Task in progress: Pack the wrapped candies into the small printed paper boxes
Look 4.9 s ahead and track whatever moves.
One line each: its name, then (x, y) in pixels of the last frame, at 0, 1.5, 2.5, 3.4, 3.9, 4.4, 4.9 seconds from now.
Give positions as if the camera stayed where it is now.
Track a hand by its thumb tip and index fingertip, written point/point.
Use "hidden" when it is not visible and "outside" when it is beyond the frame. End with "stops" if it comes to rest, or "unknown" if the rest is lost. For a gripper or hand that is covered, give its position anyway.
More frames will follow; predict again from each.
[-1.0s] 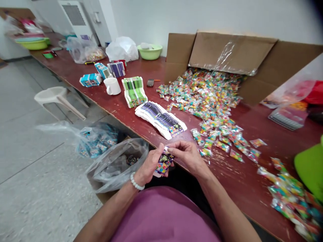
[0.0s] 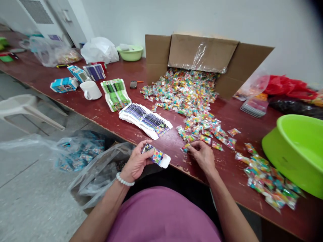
purple printed paper box: (156, 156) (157, 171) (153, 170) hidden hidden hidden hidden
purple printed paper box: (161, 129) (161, 129) (161, 129) (161, 129) (154, 161) (152, 160) (157, 158)
left hand: (157, 150)/(151, 143) (156, 150)/(166, 158) (155, 154)/(163, 154) (132, 151)/(134, 146) (155, 161)/(166, 165) (161, 158)/(161, 162) (158, 157)/(152, 144)
right hand: (188, 145)/(191, 147) (166, 162)/(163, 162) (157, 162)/(154, 163) (164, 127)/(170, 125) (160, 141)/(161, 145) (158, 151)/(158, 157) (162, 147)/(162, 147)

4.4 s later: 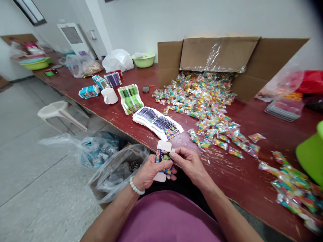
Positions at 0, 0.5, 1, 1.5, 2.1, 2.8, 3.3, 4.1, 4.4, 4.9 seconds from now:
purple printed paper box: (164, 161) (168, 160) (167, 169) (165, 167) (164, 166) (166, 163) (171, 158) (168, 167) stops
wrapped colorful candy packet: (204, 145) (204, 145) (204, 145) (204, 145) (204, 145) (196, 136) (185, 149) hidden hidden hidden
left hand: (173, 160)/(173, 164) (170, 159)/(164, 146) (169, 160)/(165, 151) (165, 149)/(174, 155) (164, 150)/(172, 153) (170, 160)/(167, 151) (171, 163)/(168, 151) (168, 151)/(176, 159) (170, 155)/(173, 157) (169, 151)/(175, 156)
right hand: (170, 153)/(170, 159) (174, 150)/(173, 150) (172, 154)/(172, 155) (169, 155)/(168, 154) (168, 157)/(167, 159) (196, 138)/(196, 136) (187, 144)/(191, 148) (173, 158)/(176, 152) (171, 161)/(171, 158) (171, 159)/(171, 158)

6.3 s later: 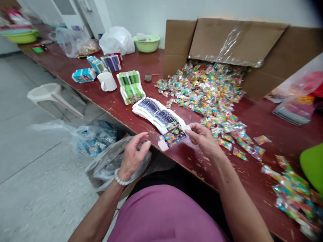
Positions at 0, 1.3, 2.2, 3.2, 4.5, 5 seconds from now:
purple printed paper box: (174, 136) (171, 161) (166, 172) (176, 159) (180, 170) (177, 172)
wrapped colorful candy packet: (214, 148) (214, 148) (214, 148) (214, 145) (188, 158) hidden
left hand: (150, 142)/(149, 134) (172, 161)/(168, 148) (163, 148)/(177, 157) (179, 153)/(178, 149) (183, 177)/(187, 163) (179, 157)/(183, 161)
right hand: (184, 130)/(187, 132) (176, 155)/(176, 147) (174, 156)/(173, 158) (213, 143)/(211, 138) (192, 157)/(189, 161) (182, 162)/(180, 158)

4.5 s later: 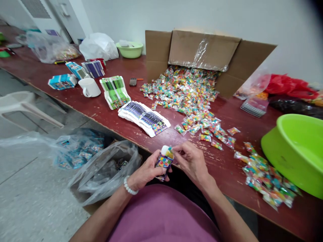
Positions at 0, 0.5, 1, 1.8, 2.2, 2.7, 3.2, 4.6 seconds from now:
purple printed paper box: (164, 165) (160, 166) (160, 166) (158, 168) (156, 166) (151, 162) (117, 165) hidden
purple printed paper box: (159, 127) (159, 127) (159, 127) (159, 127) (159, 127) (159, 127) (159, 127) (152, 154)
left hand: (167, 171)/(171, 158) (163, 153)/(168, 158) (160, 151)/(168, 157) (163, 152)/(165, 156) (156, 147)/(167, 158) (149, 144)/(156, 148) (120, 150)/(116, 146) (161, 156)/(160, 155)
right hand: (173, 152)/(172, 155) (164, 157)/(163, 154) (167, 153)/(167, 147) (163, 160)/(164, 158) (161, 155)/(160, 157) (151, 172)/(148, 148) (159, 129)/(166, 120) (157, 148)/(156, 153)

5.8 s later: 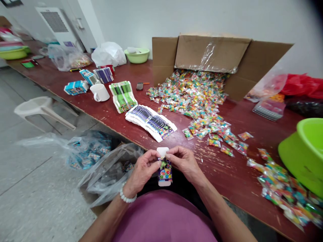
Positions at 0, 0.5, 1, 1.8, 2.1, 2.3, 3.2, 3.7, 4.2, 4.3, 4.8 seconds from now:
purple printed paper box: (165, 169) (159, 171) (161, 170) (159, 171) (161, 170) (167, 166) (164, 163) (164, 170) (163, 170) (165, 170) (166, 189)
wrapped colorful candy packet: (188, 134) (188, 134) (188, 134) (188, 134) (188, 134) (188, 134) (172, 155) (168, 162) (167, 164) (169, 161) (171, 169)
left hand: (163, 164)/(160, 159) (156, 153)/(168, 165) (159, 152)/(170, 159) (159, 153)/(166, 170) (161, 152)/(170, 156) (168, 158)/(170, 153) (164, 169)/(163, 155) (168, 173)/(169, 163) (167, 173)/(169, 161) (169, 174)/(171, 162) (172, 187)/(174, 167)
right hand: (166, 156)/(168, 154) (166, 157)/(166, 160) (165, 158)/(162, 157) (164, 157)/(165, 160) (165, 161)/(164, 162) (176, 142)/(173, 141) (175, 150)/(177, 152) (172, 158)/(168, 160) (172, 158)/(168, 159) (173, 157)/(170, 157) (178, 163)/(175, 165)

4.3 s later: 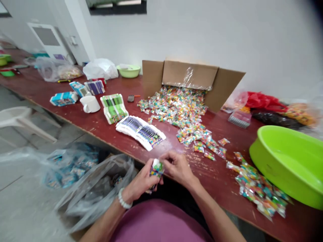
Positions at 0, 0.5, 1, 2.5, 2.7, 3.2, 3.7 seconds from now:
purple printed paper box: (154, 176) (155, 185) (156, 199) (163, 190) (164, 190) (157, 178) hidden
wrapped colorful candy packet: (158, 168) (159, 175) (160, 190) hidden hidden hidden hidden
left hand: (158, 182)/(160, 170) (160, 192)/(163, 173) (163, 208)/(164, 176) (161, 162)/(173, 161) (162, 162)/(173, 163) (158, 157)/(162, 157) unknown
right hand: (162, 164)/(160, 165) (166, 168)/(163, 171) (165, 189)/(164, 188) (166, 178)/(168, 179) (169, 177)/(171, 181) (156, 191)/(157, 164) (206, 148)/(214, 142)

